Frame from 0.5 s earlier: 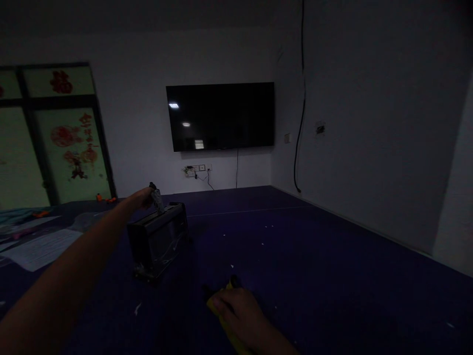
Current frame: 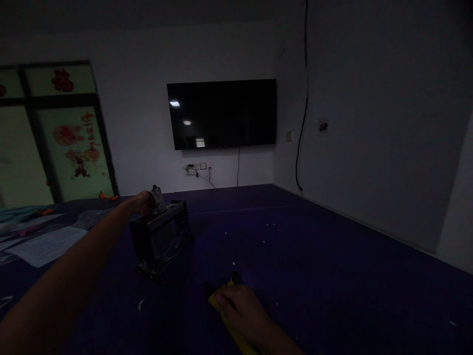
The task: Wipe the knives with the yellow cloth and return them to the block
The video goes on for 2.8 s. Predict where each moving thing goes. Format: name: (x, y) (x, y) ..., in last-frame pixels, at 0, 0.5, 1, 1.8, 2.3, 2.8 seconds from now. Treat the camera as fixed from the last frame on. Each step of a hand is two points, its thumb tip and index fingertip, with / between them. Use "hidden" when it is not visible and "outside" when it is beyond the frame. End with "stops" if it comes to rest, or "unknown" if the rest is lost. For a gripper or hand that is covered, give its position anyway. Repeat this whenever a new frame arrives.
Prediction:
yellow and grey cloth: (232, 323) (239, 318) (236, 310) stops
left hand: (158, 190)/(157, 189) (147, 253)/(132, 241) (186, 265)/(185, 247) (152, 226)/(106, 221) unknown
right hand: (216, 297)/(217, 313) (235, 276)/(228, 284) (246, 258)/(246, 274) (243, 214)/(244, 229) (252, 226)/(252, 236) (246, 229)/(248, 231)

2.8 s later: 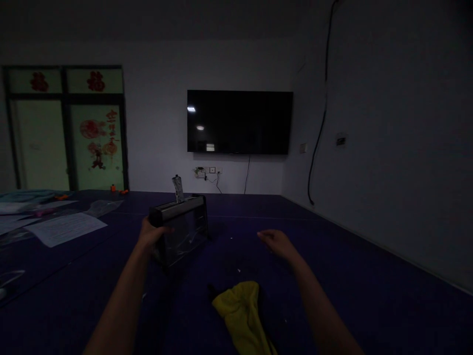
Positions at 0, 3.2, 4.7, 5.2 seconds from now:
black and steel knife block: (180, 229) (326, 245) stops
yellow and grey cloth: (242, 316) (242, 316) (243, 333) (278, 295)
cleaver with a silver patterned handle: (179, 190) (316, 202) stops
left hand: (174, 228)/(160, 216) (220, 239)/(220, 225) (225, 304)/(225, 308) (223, 299)/(226, 302)
right hand: (257, 234)/(258, 237) (330, 237)/(387, 238) (236, 302)/(237, 287) (288, 258)/(285, 249)

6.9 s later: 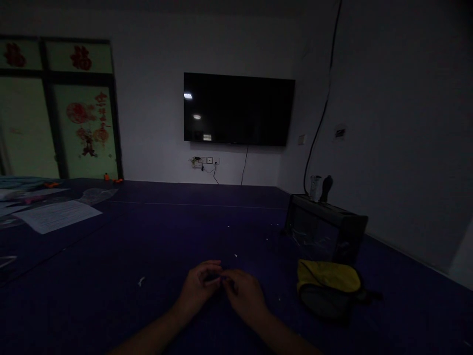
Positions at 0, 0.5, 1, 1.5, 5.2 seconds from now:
left hand: (222, 282)/(221, 273) (223, 284)/(223, 276) (223, 284)/(223, 275) (223, 285)/(223, 276) (225, 276)/(216, 291)
right hand: (227, 281)/(215, 277) (227, 284)/(216, 281) (228, 284)/(217, 283) (228, 283)/(217, 283) (325, 216)/(360, 214)

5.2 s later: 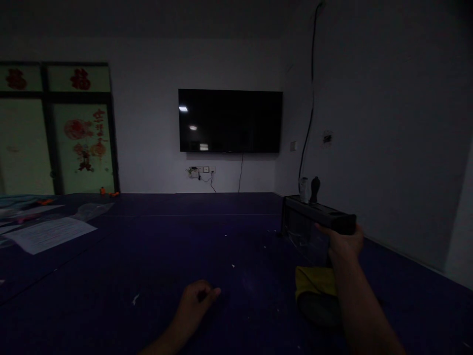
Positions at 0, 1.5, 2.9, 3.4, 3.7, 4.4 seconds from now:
black and steel knife block: (316, 229) (198, 239) (164, 229) (162, 230) (162, 231) (166, 233)
cleaver with a silver patterned handle: (305, 191) (199, 188) (165, 195) stops
black-handled knife: (315, 190) (208, 179) (161, 181) (160, 184) (160, 182) (164, 190)
left hand: (219, 288)/(211, 305) (171, 208)/(177, 198) (161, 215)/(134, 214) (161, 217)/(136, 215) (160, 216)/(136, 214) (130, 203)/(123, 199)
right hand: (315, 221)/(347, 218) (225, 231)/(232, 214) (258, 209)/(257, 206) (265, 206)/(263, 202) (280, 201)/(277, 198) (323, 275)/(343, 291)

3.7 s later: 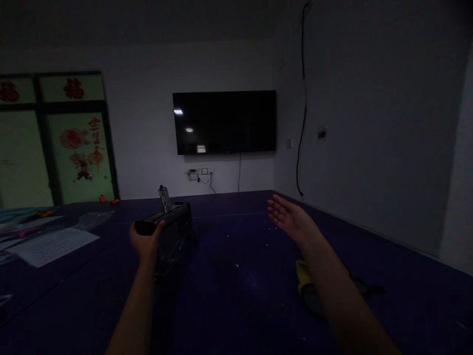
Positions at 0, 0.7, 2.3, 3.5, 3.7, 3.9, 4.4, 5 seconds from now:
yellow and grey cloth: (310, 286) (319, 285) (231, 333) (236, 330) (245, 304) (256, 298) (276, 321) (265, 303)
cleaver with a silver patterned handle: (166, 201) (164, 200) hidden (207, 204) (230, 235) (235, 244) (250, 293) (233, 278)
black-handled knife: (161, 188) (164, 199) stops
left hand: (163, 222)/(139, 221) (134, 212)/(126, 208) unknown
right hand: (278, 200)/(275, 198) (323, 269)/(343, 283) (233, 296)/(231, 288) (250, 266)/(245, 271) (270, 253)/(255, 253) (265, 255)/(261, 252) (276, 266)/(273, 262) (268, 251)/(268, 255)

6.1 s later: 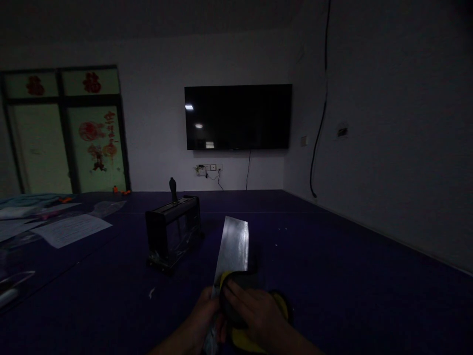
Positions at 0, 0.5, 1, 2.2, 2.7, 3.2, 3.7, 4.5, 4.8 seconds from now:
yellow and grey cloth: (250, 314) (248, 311) (248, 311) (251, 308) (250, 304) stops
cleaver with a silver patterned handle: (230, 258) (233, 256) (233, 256) (225, 261) (234, 252) (247, 250) (237, 258) (230, 264) (231, 264)
left hand: (230, 292)/(229, 311) (239, 305)/(230, 329) (235, 306)/(230, 327) (229, 304)/(222, 308) (236, 310)/(232, 319) (246, 318)/(241, 323) (241, 317)/(233, 314) (236, 308)/(226, 309) (234, 312)/(225, 311)
right hand: (239, 313)/(220, 293) (248, 325)/(215, 292) (251, 329)/(216, 293) (251, 305)/(234, 269) (236, 305)/(225, 274) (239, 297)/(226, 265) (245, 295)/(234, 264) (249, 290)/(237, 261) (252, 287)/(241, 258)

